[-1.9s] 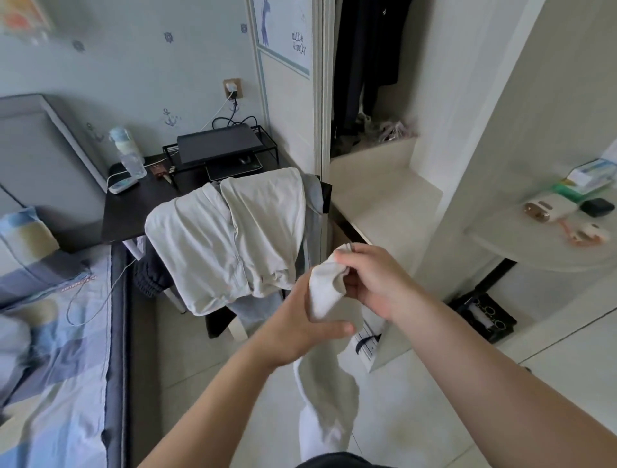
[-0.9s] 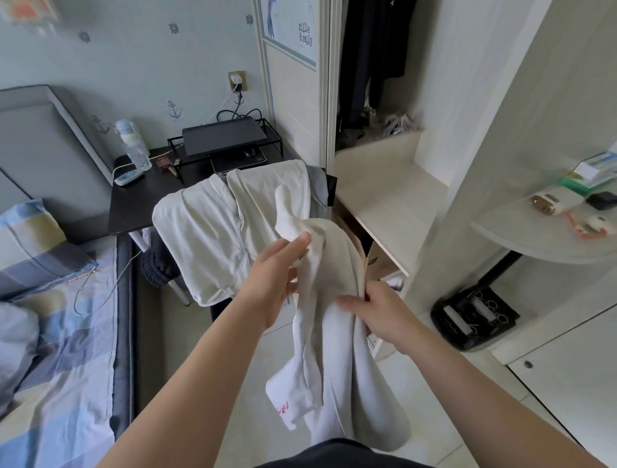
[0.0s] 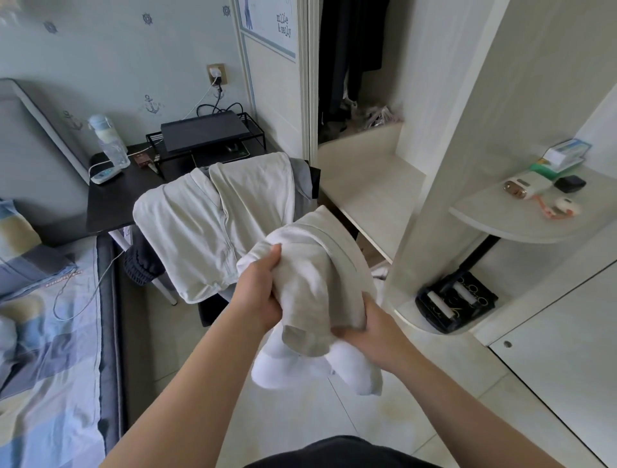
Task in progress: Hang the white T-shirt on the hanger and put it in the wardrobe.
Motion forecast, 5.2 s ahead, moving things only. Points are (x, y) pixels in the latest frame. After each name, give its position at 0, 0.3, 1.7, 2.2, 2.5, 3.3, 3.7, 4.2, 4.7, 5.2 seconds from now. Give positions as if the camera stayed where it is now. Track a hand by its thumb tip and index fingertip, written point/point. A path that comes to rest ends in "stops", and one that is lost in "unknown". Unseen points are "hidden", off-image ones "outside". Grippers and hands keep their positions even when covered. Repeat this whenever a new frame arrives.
white T-shirt with red lettering: (313, 294) (330, 318) (306, 316) (331, 333) (334, 309) (314, 233) (308, 128) outside outside outside
left hand: (287, 246)/(299, 253) (261, 258)/(264, 265) (267, 247)/(266, 260) (336, 298)/(313, 283) (289, 263)/(294, 267) (274, 108)/(268, 123) (295, 25)/(278, 45) outside outside outside
right hand: (327, 327)/(341, 295) (358, 268)/(374, 283) (335, 283)/(353, 298) (322, 228)/(308, 231) (341, 213)/(328, 217) (378, 156)/(358, 125) (400, 44)/(382, 37) outside outside outside

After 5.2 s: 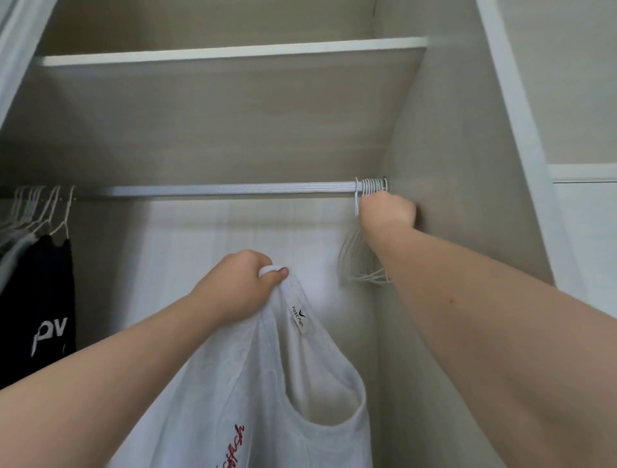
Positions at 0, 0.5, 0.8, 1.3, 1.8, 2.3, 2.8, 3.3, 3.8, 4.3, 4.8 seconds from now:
white T-shirt with red lettering: (265, 391) (274, 411) outside hidden hidden hidden hidden hidden hidden hidden hidden
white wire hanger: (352, 236) (328, 202) (312, 188) outside hidden hidden hidden hidden hidden hidden hidden
left hand: (283, 265)/(256, 286) (289, 270)/(262, 294) (273, 292)/(234, 320) outside unknown
right hand: (380, 210)/(373, 207) (359, 199)/(357, 193) (350, 198)/(350, 195) (533, 382)/(508, 423) unknown

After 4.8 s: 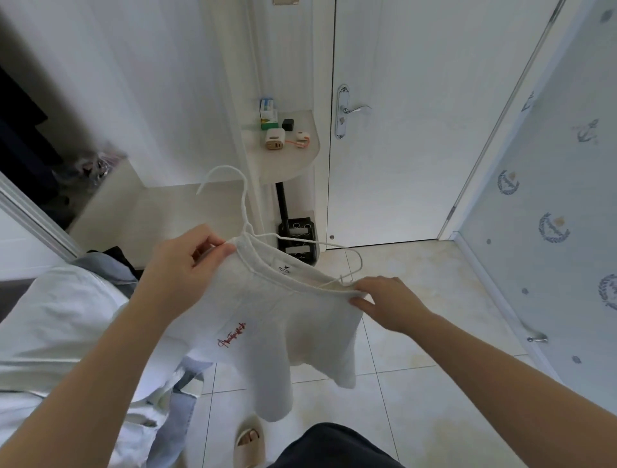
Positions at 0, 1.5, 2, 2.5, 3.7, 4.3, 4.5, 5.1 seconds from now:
white T-shirt with red lettering: (270, 323) (279, 326) (311, 334) (302, 334) (304, 317) (289, 310) (293, 305) (294, 288)
white wire hanger: (265, 251) (269, 254) (315, 244) (317, 233) (333, 230) (269, 188) (270, 182) (289, 181)
left hand: (231, 246)/(222, 258) (237, 255)/(228, 264) (277, 262)/(278, 256) (241, 237)/(257, 240) (212, 233)/(222, 230) (182, 213)/(192, 220) (184, 217)/(200, 222) (202, 204)/(211, 200)
right hand: (352, 295)/(351, 291) (363, 254)/(368, 253) (322, 250)/(334, 238) (345, 237)/(363, 261) (341, 208)/(358, 237) (387, 225)/(419, 239) (386, 213)/(407, 229) (372, 210)/(374, 211)

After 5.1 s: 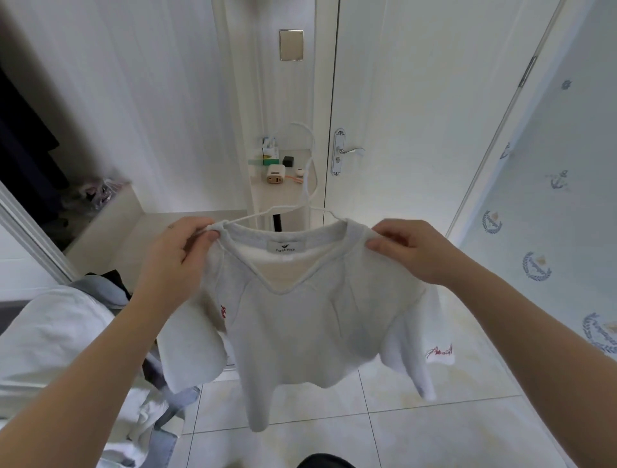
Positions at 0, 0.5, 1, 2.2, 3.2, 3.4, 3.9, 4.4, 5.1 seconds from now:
white T-shirt with red lettering: (294, 314) (314, 320) (306, 324) (198, 217) (42, 20) outside outside outside outside
white wire hanger: (294, 214) (323, 206) (298, 217) (122, 74) outside outside outside outside outside
left hand: (213, 232)/(223, 229) (186, 247)/(195, 239) (207, 237)/(219, 250) (97, 113)/(100, 116) outside outside outside outside outside
right hand: (368, 243)/(370, 244) (399, 228)/(393, 239) (376, 235)/(367, 243) (189, 123)/(178, 125) outside outside outside outside outside

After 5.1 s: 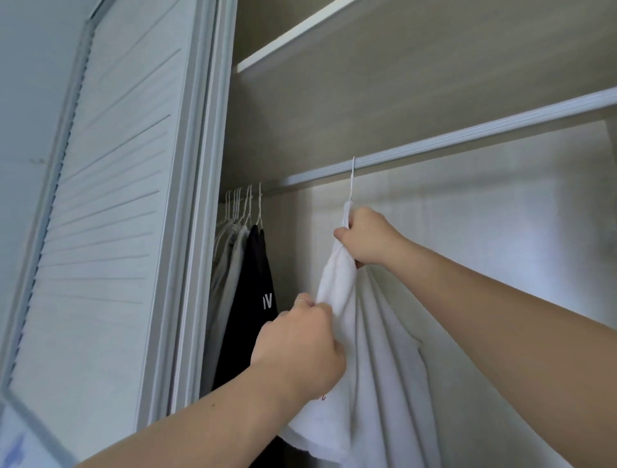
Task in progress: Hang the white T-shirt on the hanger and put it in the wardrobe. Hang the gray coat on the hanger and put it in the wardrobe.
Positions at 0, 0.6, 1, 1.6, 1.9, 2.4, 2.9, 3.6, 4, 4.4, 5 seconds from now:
white T-shirt with red lettering: (362, 357) (268, 333) (259, 336) (258, 365) stops
white wire hanger: (349, 205) (269, 221) (262, 224) (224, 209) (174, 189) hidden hidden hidden hidden hidden hidden
left hand: (328, 335)/(321, 334) (250, 317)/(258, 301) (238, 327)/(250, 304) (201, 374)/(203, 327) outside unknown
right hand: (342, 230)/(347, 236) (265, 238)/(271, 247) (243, 237)/(253, 248) (241, 215)/(248, 183) outside unknown

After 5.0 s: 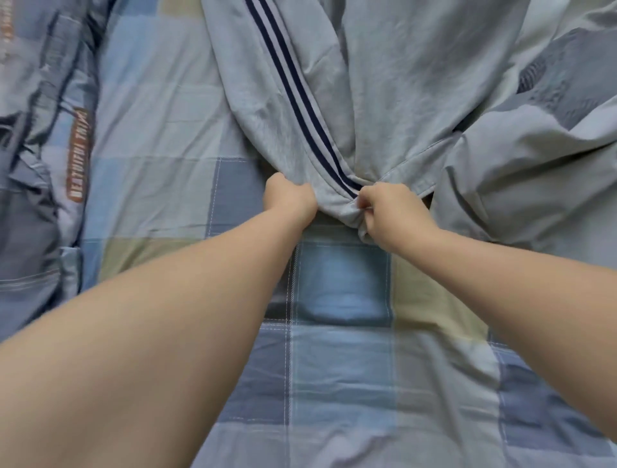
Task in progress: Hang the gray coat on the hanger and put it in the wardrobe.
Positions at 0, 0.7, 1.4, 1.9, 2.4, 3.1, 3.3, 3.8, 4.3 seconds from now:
gray coat with navy stripes: (362, 97) (321, 404) (322, 252) (309, 275) hidden hidden hidden hidden hidden
left hand: (302, 190)/(298, 189) outside (275, 184)/(218, 163) (240, 260)/(235, 252) unknown
right hand: (373, 214)/(357, 206) outside (282, 151)/(357, 106) (326, 174)/(327, 177) unknown

